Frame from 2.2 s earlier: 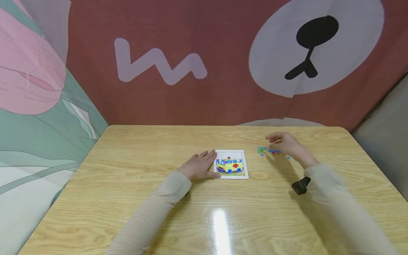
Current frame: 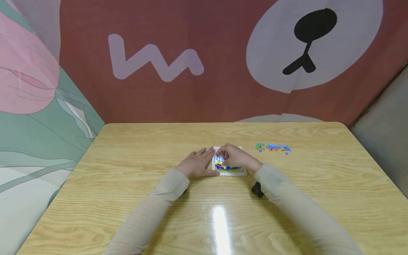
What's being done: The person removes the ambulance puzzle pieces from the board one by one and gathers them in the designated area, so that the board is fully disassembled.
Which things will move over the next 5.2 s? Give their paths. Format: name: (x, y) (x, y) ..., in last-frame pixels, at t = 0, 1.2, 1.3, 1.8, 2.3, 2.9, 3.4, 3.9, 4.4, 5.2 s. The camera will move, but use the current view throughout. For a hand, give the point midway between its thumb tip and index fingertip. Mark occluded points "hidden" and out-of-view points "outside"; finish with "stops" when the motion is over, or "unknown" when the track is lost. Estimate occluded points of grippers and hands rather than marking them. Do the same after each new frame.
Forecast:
ambulance windshield puzzle piece: (219, 159) (219, 159) (220, 158) (232, 152) (252, 151) (261, 154) stops
right hand: (222, 161) (221, 158) (222, 157) (236, 151) (257, 149) (267, 153) (268, 154) (268, 155) (268, 155) (266, 152)

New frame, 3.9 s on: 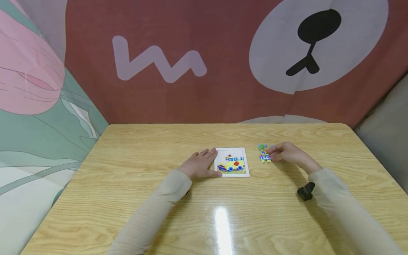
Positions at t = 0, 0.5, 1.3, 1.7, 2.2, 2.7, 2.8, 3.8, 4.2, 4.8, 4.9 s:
right hand: (271, 156) (271, 157) (269, 153) (253, 152) (237, 158) (231, 162) (231, 162) (231, 161) (231, 162) (231, 156) (232, 155)

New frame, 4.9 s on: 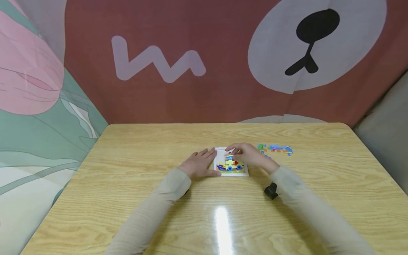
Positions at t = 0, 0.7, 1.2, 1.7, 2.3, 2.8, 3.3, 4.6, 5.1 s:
ambulance siren and window puzzle piece: (229, 158) (242, 153) (254, 154) (268, 154) (277, 156) stops
right hand: (231, 155) (247, 152) (260, 152) (273, 151) (282, 153) (283, 154) (282, 155) (267, 149) (248, 156)

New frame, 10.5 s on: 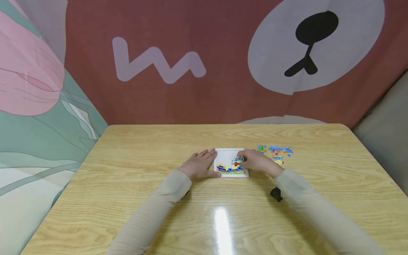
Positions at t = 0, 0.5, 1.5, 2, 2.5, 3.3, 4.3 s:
red cross puzzle piece: (238, 161) (238, 161) (238, 160) (240, 157) (259, 149) (291, 152) (290, 160)
right hand: (240, 164) (241, 162) (242, 162) (243, 155) (263, 148) (297, 151) (297, 158)

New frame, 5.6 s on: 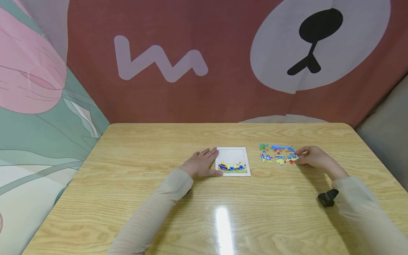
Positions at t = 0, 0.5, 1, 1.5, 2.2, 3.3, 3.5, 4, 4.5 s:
right hand: (298, 158) (297, 158) (274, 151) (241, 160) (225, 168) stops

